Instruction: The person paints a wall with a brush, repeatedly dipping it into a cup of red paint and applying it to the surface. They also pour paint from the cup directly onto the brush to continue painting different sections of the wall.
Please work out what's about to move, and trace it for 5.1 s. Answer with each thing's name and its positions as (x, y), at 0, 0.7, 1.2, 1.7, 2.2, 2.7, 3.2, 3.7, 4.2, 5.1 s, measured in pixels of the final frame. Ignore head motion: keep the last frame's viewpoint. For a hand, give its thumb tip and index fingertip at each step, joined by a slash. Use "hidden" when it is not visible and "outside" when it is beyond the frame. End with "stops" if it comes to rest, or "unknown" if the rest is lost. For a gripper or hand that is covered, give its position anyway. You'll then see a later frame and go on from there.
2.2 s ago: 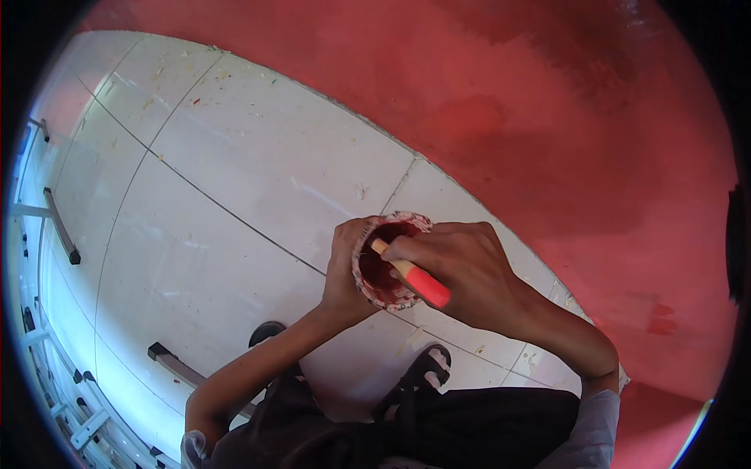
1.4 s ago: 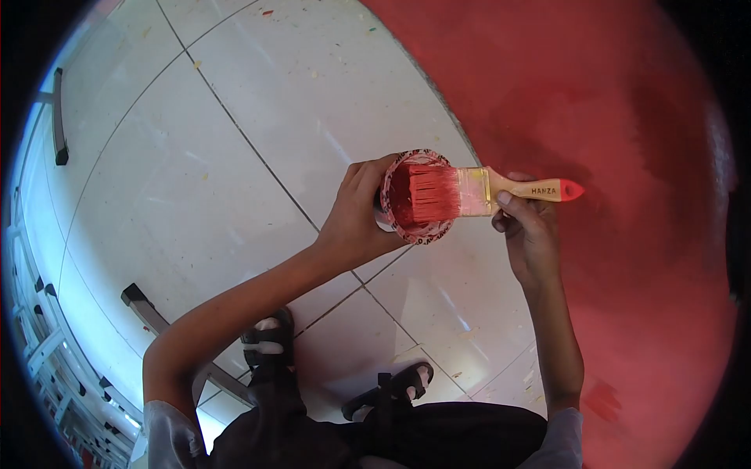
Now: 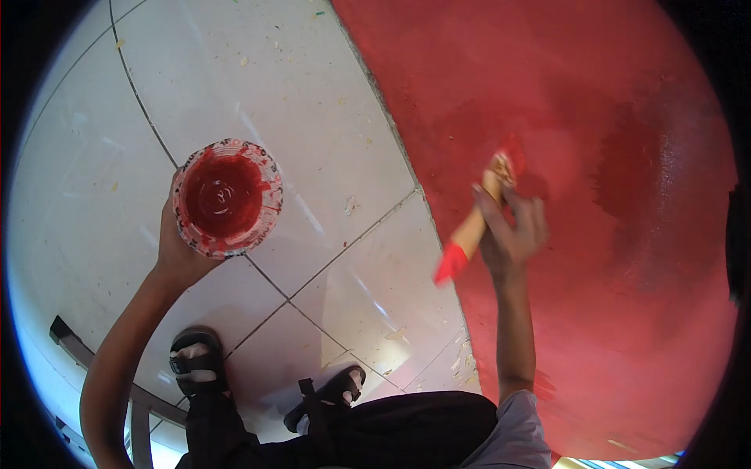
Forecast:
plastic cup of red paint: (227, 198) (204, 202) (205, 201) (206, 201) (201, 201) (199, 200) (205, 198) (208, 198) (205, 200) (195, 197)
wooden paintbrush with red tip: (483, 211) (456, 169) (475, 194) (390, 160) (411, 151) (424, 157) (396, 140) (413, 144) (387, 148) (652, 227)
left hand: (248, 234)/(218, 161) (205, 203)/(200, 164) (196, 199)/(197, 165) (213, 217)/(196, 164) (194, 198)/(199, 163) (199, 202)/(195, 163) (213, 214)/(194, 162) (214, 216)/(200, 167) (210, 209)/(196, 164) (191, 205)/(186, 170)
right hand: (481, 197)/(473, 184) (461, 172)/(448, 156) (462, 171)/(464, 154) (406, 158)/(391, 138) (426, 156)/(409, 132) (428, 160)/(415, 144) (413, 141)/(397, 122) (409, 129)/(401, 108) (392, 141)/(383, 122) (614, 170)/(619, 158)

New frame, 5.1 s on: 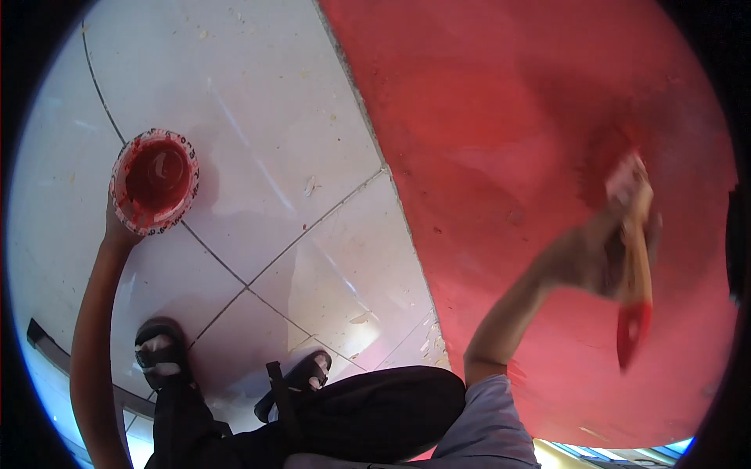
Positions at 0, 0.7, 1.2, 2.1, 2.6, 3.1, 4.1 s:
wooden paintbrush with red tip: (632, 234) (394, 208) (396, 191) (414, 202) (414, 220) (416, 223) (595, 254)
left hand: (151, 190)/(148, 153) (162, 194)/(148, 147) (161, 195)/(151, 154) (154, 200)/(142, 159) (160, 197)/(147, 151) (163, 194)/(147, 146) (163, 201)/(151, 155)
right hand: (598, 172)/(604, 160) (402, 195)/(395, 188) (402, 188)/(395, 174) (409, 195)/(411, 183) (410, 214)/(412, 204) (421, 216)/(409, 209) (573, 200)/(589, 208)

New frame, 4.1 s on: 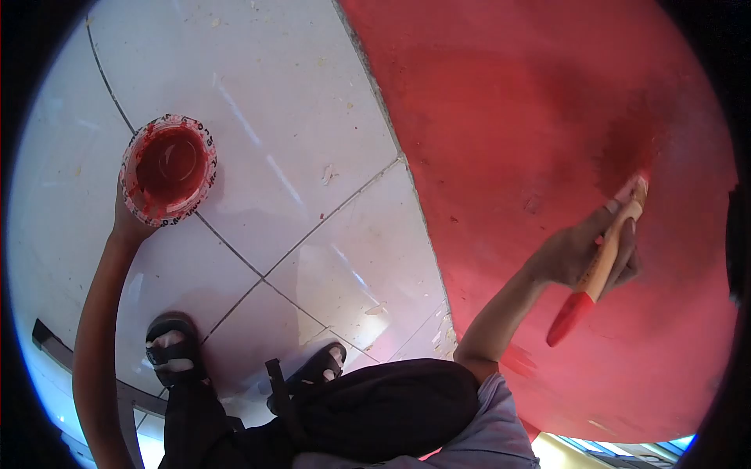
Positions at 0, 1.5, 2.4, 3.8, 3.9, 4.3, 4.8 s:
plastic cup of red paint: (169, 169) (179, 172) (186, 172) (188, 173) (185, 170) (162, 101) (156, 98)
wooden paintbrush with red tip: (615, 240) (677, 146) (327, 21) outside outside (155, 60) (136, 93)
left hand: (175, 190)/(163, 144) (187, 188)/(174, 139) (183, 187)/(168, 133) (187, 190)/(167, 134) (187, 186)/(162, 130) (173, 121)/(140, 78) (168, 123)/(141, 79)
right hand: (593, 187)/(609, 195) (647, 90)/(651, 71) (342, 20)/(322, 4) outside outside (142, 80)/(157, 52) (130, 103)/(129, 85)

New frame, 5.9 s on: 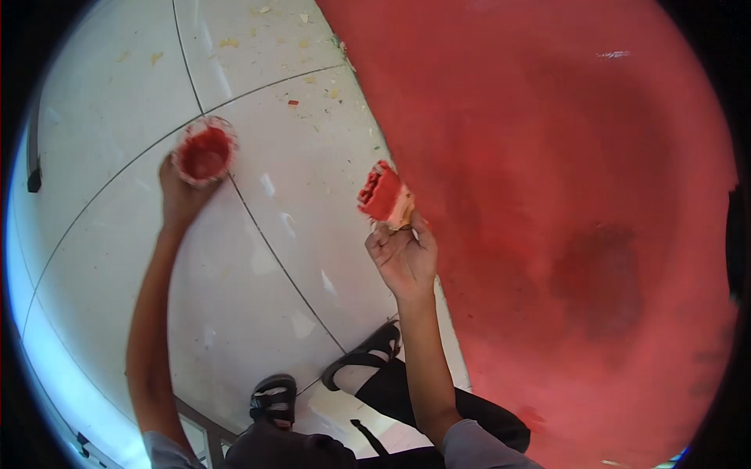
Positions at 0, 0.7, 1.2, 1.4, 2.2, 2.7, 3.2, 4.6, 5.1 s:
plastic cup of red paint: (205, 152) (175, 141) (174, 143) (173, 142) (179, 142) (176, 143) (175, 141) (171, 144) (178, 142)
wooden paintbrush with red tip: (392, 205) (473, 182) (466, 165) (484, 184) (444, 148) (522, 170) (388, 180) (391, 203) (395, 205)
left hand: (222, 171)/(203, 145) (192, 160)/(178, 137) (194, 162)/(177, 138) (195, 164)/(174, 141) (189, 160)/(170, 137) (190, 162)/(175, 141) (197, 161)/(179, 138) (184, 158)/(175, 139) (200, 154)/(188, 127)
right hand: (420, 214)/(408, 199) (452, 174)/(465, 166) (452, 155)/(453, 150) (460, 163)/(457, 157) (427, 144)/(424, 131) (501, 152)/(501, 143) (389, 175)/(380, 164) (391, 204)/(384, 189) (395, 208)/(386, 192)

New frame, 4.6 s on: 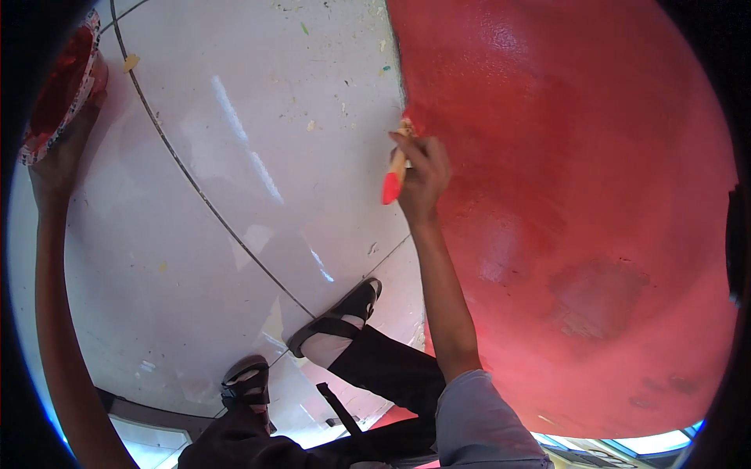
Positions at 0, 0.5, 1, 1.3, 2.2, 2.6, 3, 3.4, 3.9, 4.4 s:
plastic cup of red paint: (65, 88) (66, 88) (63, 91) (60, 95) (61, 103) (61, 102) (61, 102) (65, 93) (70, 94) (75, 91)
wooden paintbrush with red tip: (400, 155) (401, 154) (425, 171) (559, 238) (456, 157) (562, 162) (648, 235) (395, 112) (424, 85) (555, 250)
left hand: (84, 102)/(71, 77) (103, 91)/(81, 56) (87, 104)/(72, 73) (94, 103)/(79, 69) (75, 109)/(69, 79) (77, 111)/(67, 78) (81, 110)/(65, 79) (90, 110)/(74, 78) (91, 117)/(64, 86) unknown
right hand: (398, 154)/(395, 134) (399, 157)/(394, 136) (418, 162)/(425, 143) (558, 203)/(570, 198) (466, 139)/(466, 128) (557, 144)/(562, 135) (633, 177)/(646, 171) (391, 108)/(386, 84) (415, 82)/(415, 51) (538, 219)/(543, 227)

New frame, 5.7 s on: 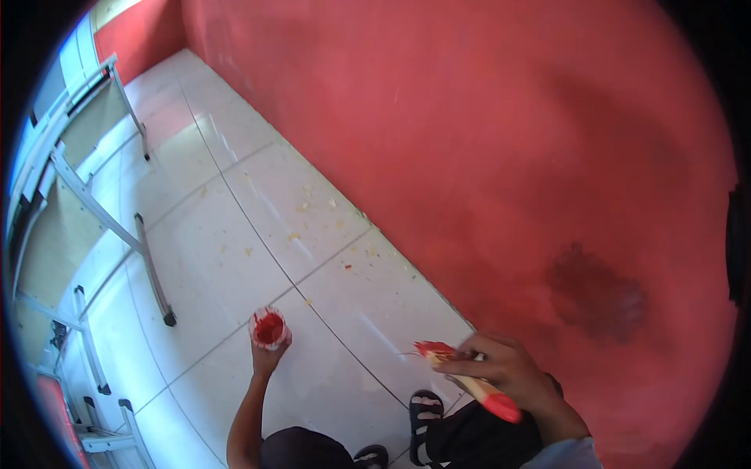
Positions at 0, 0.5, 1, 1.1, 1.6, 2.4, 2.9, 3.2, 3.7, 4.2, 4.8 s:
plastic cup of red paint: (270, 329) (147, 404) (144, 444) (145, 450) outside (182, 452) (232, 269) (234, 242) (241, 255) (234, 244) (218, 232)
wooden paintbrush with red tip: (467, 378) (463, 208) (517, 154) (523, 143) (532, 141) (520, 138) (543, 141) (543, 142) (440, 170) (354, 180) (298, 163)
left hand: (290, 342)/(279, 327) (168, 409)/(154, 404) (159, 445)/(146, 441) (160, 449)/(145, 444) outside (198, 452)/(191, 451) (246, 277)/(233, 269) (244, 248)/(231, 239) (251, 260)/(231, 247) (252, 249)/(245, 244) (230, 245)/(224, 235)
right hand: (462, 383)/(438, 371) (442, 219)/(434, 202) (499, 148)/(501, 134) (503, 137)/(509, 124) (509, 133)/(512, 120) (503, 138)/(503, 122) (537, 141)/(546, 128) (540, 138)/(552, 124) (428, 168)/(456, 156) (342, 171)/(359, 159) (283, 173)/(288, 165)

